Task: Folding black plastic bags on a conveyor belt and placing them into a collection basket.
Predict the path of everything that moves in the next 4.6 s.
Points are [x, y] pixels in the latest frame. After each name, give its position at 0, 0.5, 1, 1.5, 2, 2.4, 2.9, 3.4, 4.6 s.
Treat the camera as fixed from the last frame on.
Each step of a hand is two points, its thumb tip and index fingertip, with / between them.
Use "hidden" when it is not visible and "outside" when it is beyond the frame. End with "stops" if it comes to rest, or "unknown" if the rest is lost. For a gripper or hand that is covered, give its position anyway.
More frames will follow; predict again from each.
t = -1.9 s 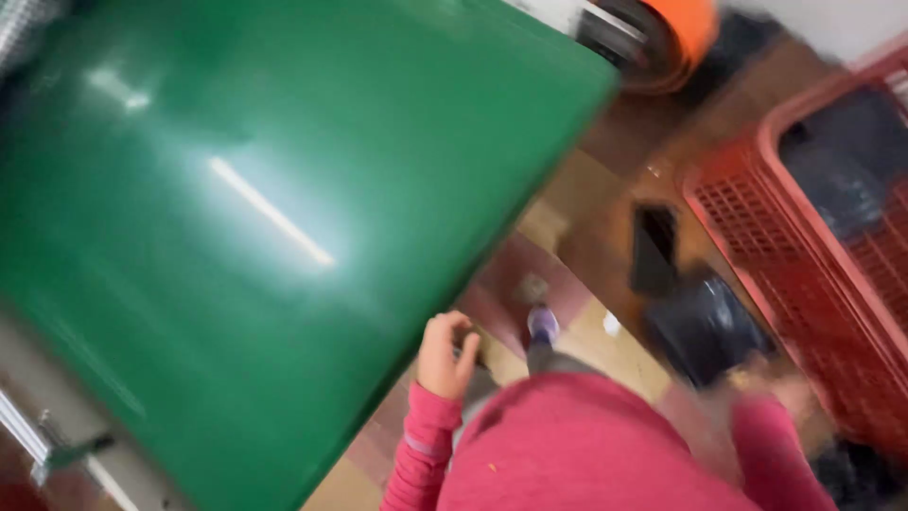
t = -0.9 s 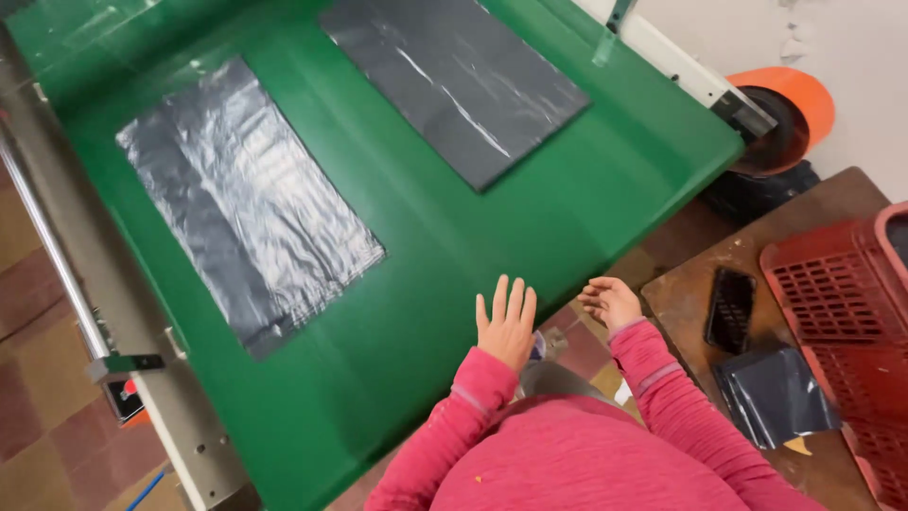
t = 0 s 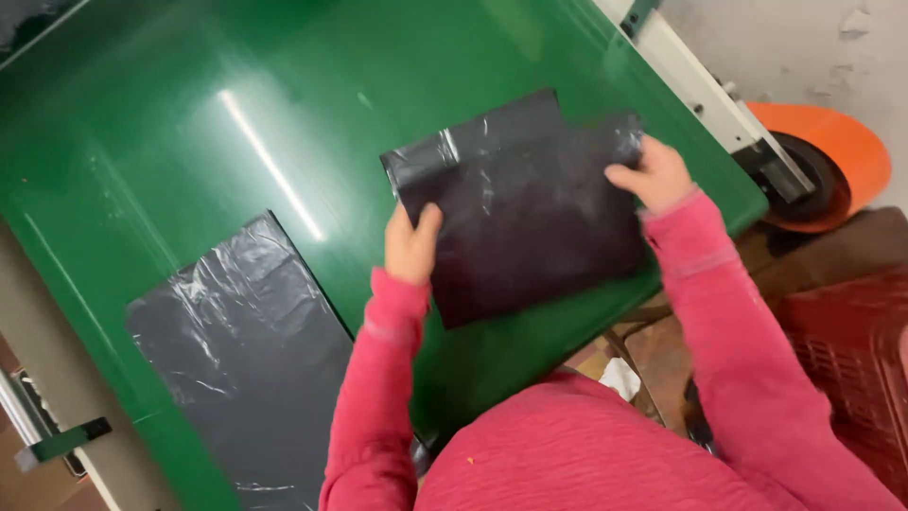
black plastic bag: [522, 213] [513, 208] [504, 217] [531, 225] [534, 253] [568, 257] [510, 262] stops
black plastic bag: [255, 362] [255, 362] [255, 362] [255, 362] [255, 362] [255, 362] [233, 344] [194, 397] [185, 329]
left hand: [436, 209]/[432, 187] [420, 172]/[400, 162] [378, 224]/[429, 204] [476, 305]/[470, 303] [491, 244]/[484, 257] [519, 255]/[488, 255] [267, 441]/[218, 407] outside/[216, 476] [112, 376]/[90, 369]
right hand: [611, 177]/[607, 144] [540, 120]/[544, 88] [570, 201]/[564, 192] [531, 301]/[519, 275] [569, 276]/[556, 268] [599, 305]/[606, 299] [394, 397]/[388, 369] [318, 469]/[300, 462] [189, 249]/[180, 240]

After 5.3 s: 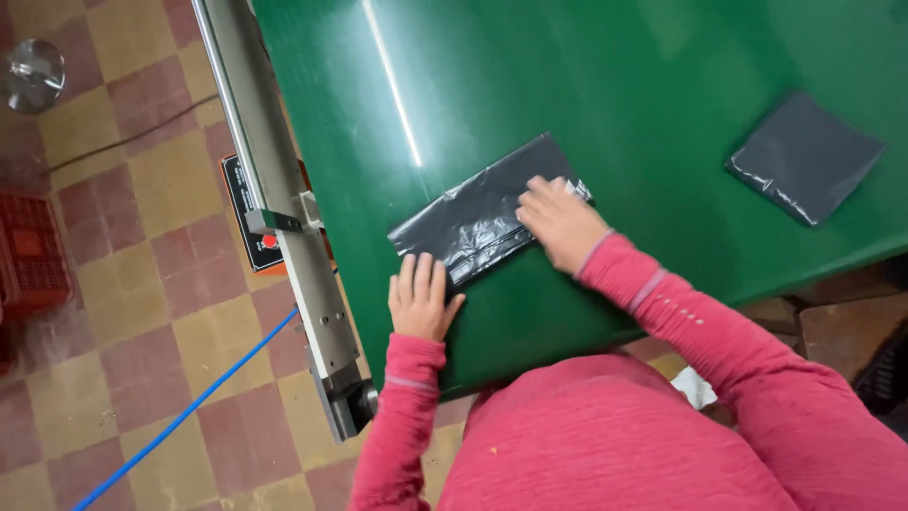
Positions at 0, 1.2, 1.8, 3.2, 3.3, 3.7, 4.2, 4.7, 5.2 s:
black plastic bag: [804, 158] [804, 158] [814, 134] hidden hidden hidden hidden hidden hidden
black plastic bag: [485, 213] outside outside outside outside outside stops
left hand: [458, 290]/[435, 266] [761, 149]/[751, 141] [847, 104]/[789, 89] outside outside outside [878, 419]/[885, 382] outside outside
right hand: [541, 233]/[521, 213] [844, 179]/[899, 160] [890, 131]/outside outside outside outside outside outside outside

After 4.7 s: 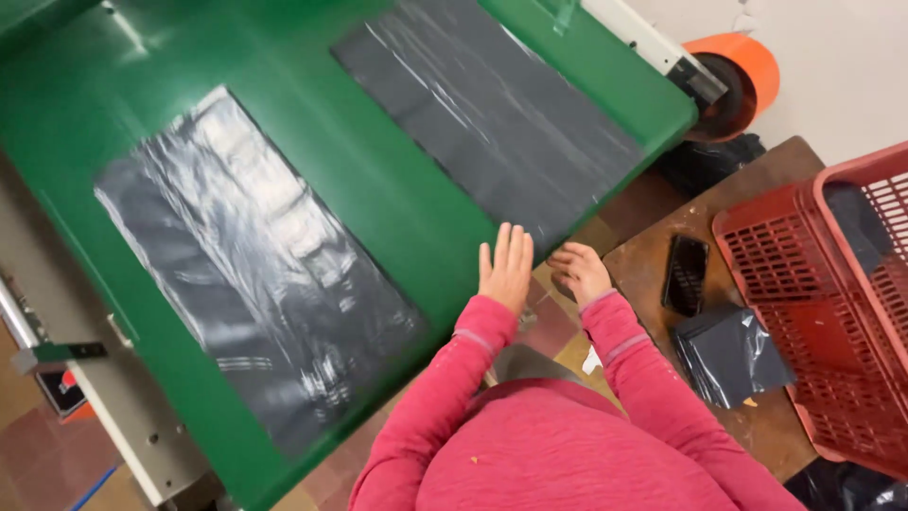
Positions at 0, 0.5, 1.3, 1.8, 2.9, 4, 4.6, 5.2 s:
black plastic bag: [490, 114] [521, 167] [508, 147] [488, 167] [505, 212] [388, 268] stops
black plastic bag: [263, 270] [263, 270] [263, 270] [263, 270] [263, 270] [223, 326] [192, 317] [243, 304]
left hand: [520, 264]/[523, 232] [500, 224]/[498, 222] [507, 170]/[494, 141] [392, 206]/[411, 192] [483, 211]/[467, 194] [236, 433]/[230, 423] [100, 389]/[86, 381] [161, 296]/[128, 287]
right hand: [573, 260]/[569, 243] [650, 202]/[663, 162] [522, 87]/[520, 60] [571, 170]/[557, 164] [555, 232]/[556, 219] [339, 334]/[352, 320] [328, 261]/[316, 272] [257, 231]/[252, 205]

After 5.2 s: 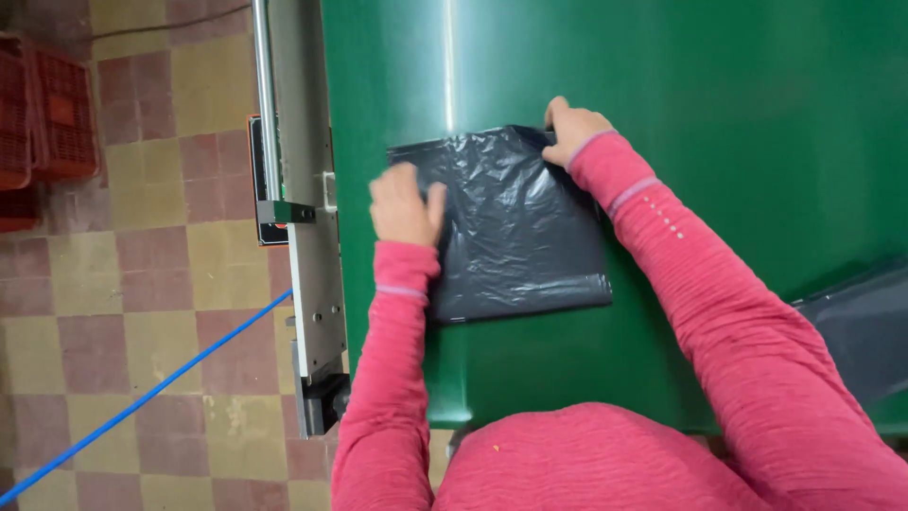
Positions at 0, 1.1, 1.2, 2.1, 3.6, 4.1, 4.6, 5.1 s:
black plastic bag: [508, 224] [522, 265] [526, 264] outside outside outside stops
left hand: [443, 190]/[420, 170] [506, 306]/[498, 308] [498, 272]/[503, 286] outside outside [883, 490]/[904, 476] [652, 408]/[648, 394] [718, 387]/[744, 348]
right hand: [543, 148]/[550, 116] [525, 324]/[513, 309] [550, 309]/[544, 293] outside outside outside [796, 340]/[809, 329] [830, 348]/[830, 333]

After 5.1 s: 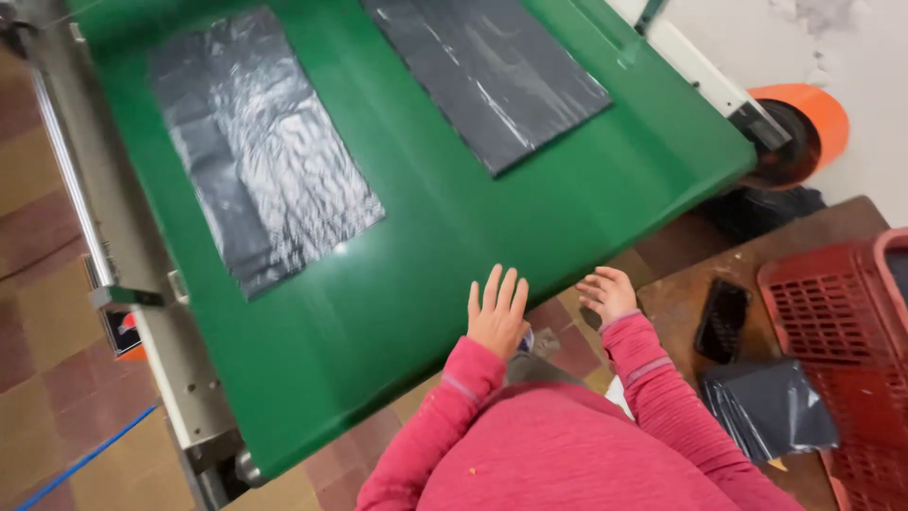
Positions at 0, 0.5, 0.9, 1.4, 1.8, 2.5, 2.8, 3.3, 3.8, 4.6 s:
black plastic bag: [485, 68] [583, 171] [573, 167] [568, 161] [565, 150] [572, 170] [579, 200] [605, 213] [538, 219] [538, 219]
black plastic bag: [263, 153] [263, 153] [263, 153] [263, 153] [263, 153] [263, 153] [263, 153] [263, 153] [339, 279] [351, 256]
left hand: [526, 327]/[522, 283] [603, 297]/[615, 280] [490, 167]/[489, 163] [476, 159]/[462, 163] [557, 172]/[554, 158] [517, 258]/[506, 234] [552, 266]/[544, 266] [573, 203]/[555, 198] [342, 397]/[342, 360] [358, 374]/[356, 368]
right hand: [603, 279]/[600, 270] [696, 290]/[694, 268] [643, 158]/[637, 136] [626, 130]/[646, 104] [592, 98]/[594, 76] [598, 218]/[587, 196] [556, 278]/[540, 257] [618, 243]/[625, 225] [506, 320]/[499, 316] [457, 295]/[468, 288]

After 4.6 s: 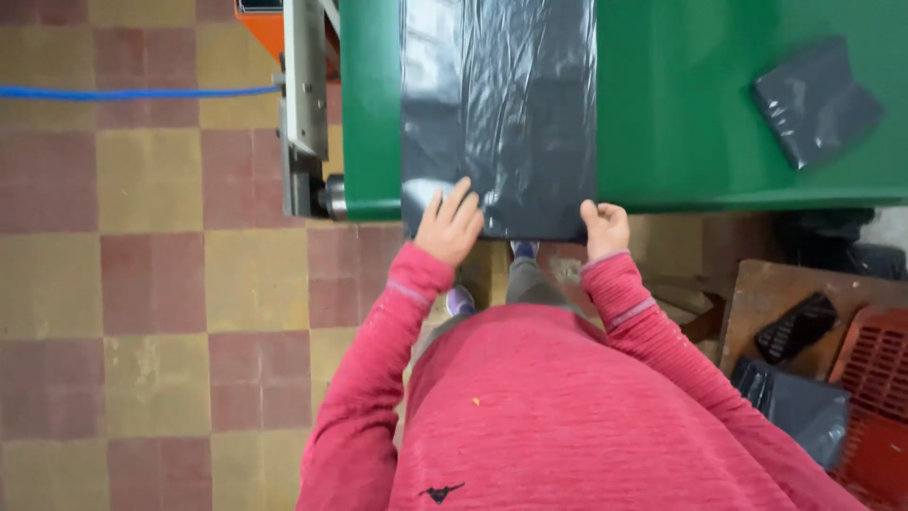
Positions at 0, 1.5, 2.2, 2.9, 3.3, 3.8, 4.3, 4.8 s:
black plastic bag: [816, 102] [816, 102] [816, 102] [816, 102] [816, 102] outside outside hidden
black plastic bag: [499, 114] [466, 88] [495, 146] [530, 162] [850, 170] [845, 158] [907, 291] outside
left hand: [473, 220]/[474, 214] [394, 25]/[424, 37] [450, 202]/[443, 195] [524, 139]/[508, 130] [852, 128]/[834, 119] [849, 146]/[841, 102] outside outside
right hand: [585, 202]/[596, 201] [518, 6]/outside [475, 203]/[464, 171] [542, 192]/[537, 198] [900, 184]/outside [902, 172]/outside outside outside

